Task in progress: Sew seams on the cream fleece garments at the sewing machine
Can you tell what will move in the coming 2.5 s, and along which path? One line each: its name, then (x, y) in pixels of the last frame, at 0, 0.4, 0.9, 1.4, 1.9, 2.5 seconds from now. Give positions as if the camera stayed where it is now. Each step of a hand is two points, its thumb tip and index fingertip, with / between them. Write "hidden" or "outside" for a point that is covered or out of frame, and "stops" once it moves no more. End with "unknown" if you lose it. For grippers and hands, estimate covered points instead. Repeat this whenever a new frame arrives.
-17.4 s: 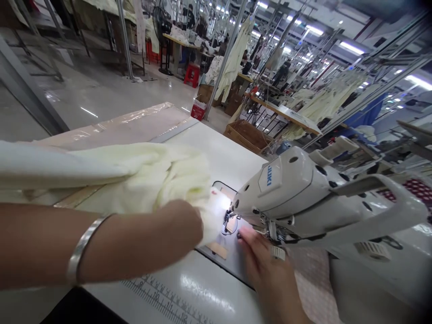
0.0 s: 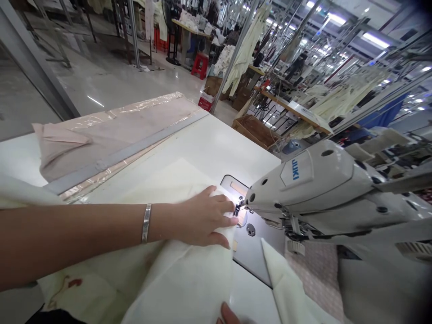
cream fleece garment: (169, 261) (166, 235) (168, 235) (152, 247) (172, 207) (149, 242)
left hand: (230, 244)/(238, 223) (219, 287)/(227, 245) (210, 277)/(223, 248) (215, 230)/(228, 213) (227, 184)/(237, 178) (225, 181)/(224, 185)

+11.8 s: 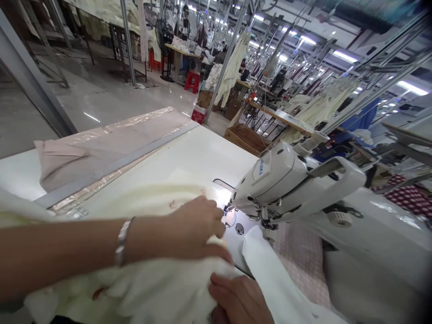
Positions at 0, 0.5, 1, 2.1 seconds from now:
cream fleece garment: (159, 257) (154, 231) (165, 235) (126, 289)
left hand: (228, 264)/(216, 243) outside/(199, 306) (209, 248)/(218, 234) (226, 228)/(222, 231)

